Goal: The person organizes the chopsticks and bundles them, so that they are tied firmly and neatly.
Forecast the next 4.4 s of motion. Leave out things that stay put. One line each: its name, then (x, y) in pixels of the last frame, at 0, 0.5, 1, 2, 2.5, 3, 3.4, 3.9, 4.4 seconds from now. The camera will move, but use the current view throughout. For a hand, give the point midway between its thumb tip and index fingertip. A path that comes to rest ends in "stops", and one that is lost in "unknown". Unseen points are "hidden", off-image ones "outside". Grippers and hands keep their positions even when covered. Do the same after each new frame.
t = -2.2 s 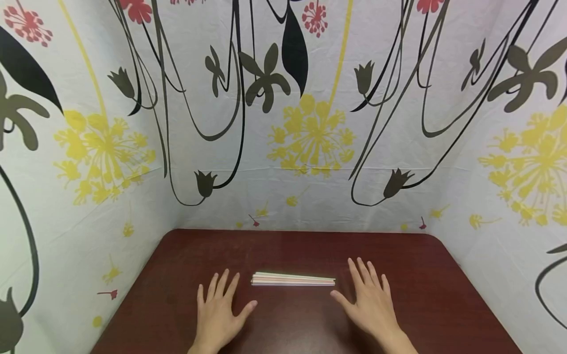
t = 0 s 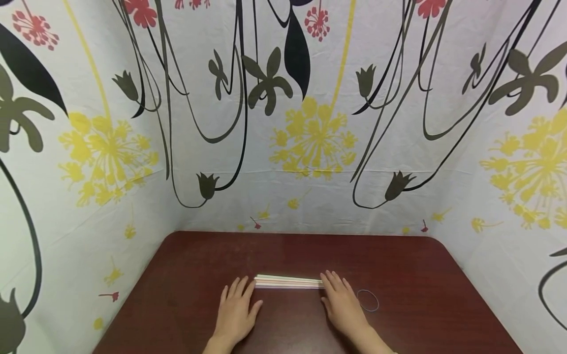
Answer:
left hand: (264, 291) (265, 290) (267, 285) (274, 281) stops
right hand: (327, 287) (323, 285) (324, 283) (317, 282) (318, 282) (316, 283) (313, 282) stops

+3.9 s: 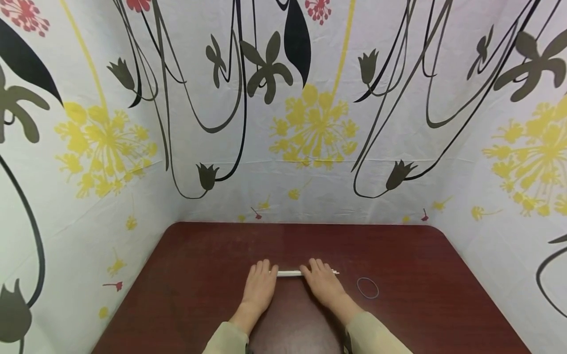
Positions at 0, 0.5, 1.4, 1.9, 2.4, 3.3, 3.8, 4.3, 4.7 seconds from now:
bundle of pastel chopsticks: (295, 273) (295, 274) (295, 275) (297, 279) (296, 279) (287, 268) (286, 269) (285, 269) (282, 267)
left hand: (278, 272) (278, 274) (278, 276) (279, 278) (277, 281) (269, 266) (272, 267) (268, 268) (266, 267)
right hand: (312, 273) (311, 274) (312, 272) (314, 277) (316, 280) (317, 251) (322, 246) (340, 235) (338, 237)

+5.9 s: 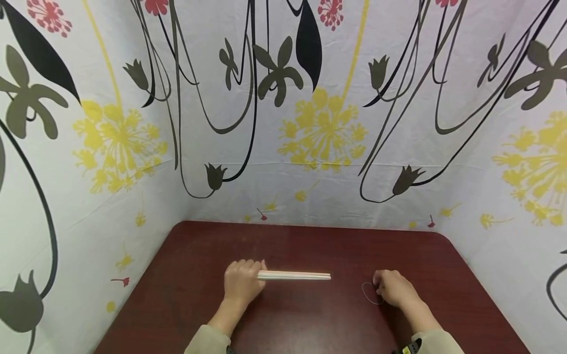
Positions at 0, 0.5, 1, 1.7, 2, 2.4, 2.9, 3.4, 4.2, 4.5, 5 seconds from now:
bundle of pastel chopsticks: (282, 275) (284, 272) (281, 265) (285, 262) (286, 262) (288, 267) (289, 272) (281, 267) (283, 264) (281, 267) (286, 272)
blue rubber band: (372, 293) (350, 272) (324, 266) (324, 276) (325, 279) (331, 273) (328, 276) (324, 273) (326, 278) (326, 271) (333, 275)
right hand: (381, 288) (354, 269) (332, 273) (318, 283) (327, 286) (341, 273) (325, 275) (333, 275) (335, 281) (338, 275) (333, 271)

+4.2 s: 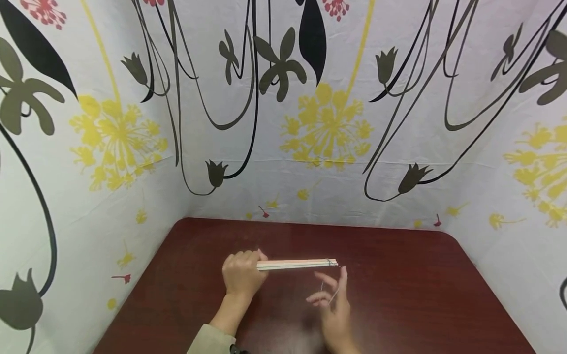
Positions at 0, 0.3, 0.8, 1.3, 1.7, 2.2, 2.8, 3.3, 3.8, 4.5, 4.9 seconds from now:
bundle of pastel chopsticks: (284, 265) (282, 267) (287, 273) (287, 272) (288, 275) (285, 271) (292, 272) (298, 278) (299, 278) (305, 281) (306, 283)
blue rubber band: (329, 281) (329, 273) (335, 278) (330, 278) (330, 280) (328, 271) (326, 273) (323, 281) (319, 281) (319, 285) (314, 285)
left hand: (261, 261) (261, 261) (264, 264) (264, 263) (264, 265) (263, 265) (269, 264) (272, 268) (274, 269) (281, 271) (281, 272)
right hand: (337, 283) (341, 276) (335, 273) (325, 280) (338, 276) (340, 272) (332, 273) (325, 279) (325, 281) (315, 286) (312, 288)

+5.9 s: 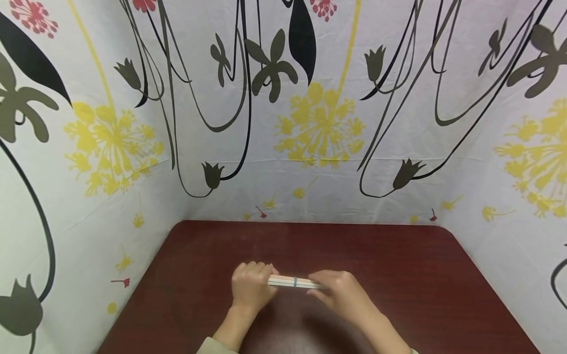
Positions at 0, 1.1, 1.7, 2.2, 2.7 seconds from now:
left hand: (272, 273) (286, 279) (285, 277) stops
right hand: (312, 286) (319, 280) stops

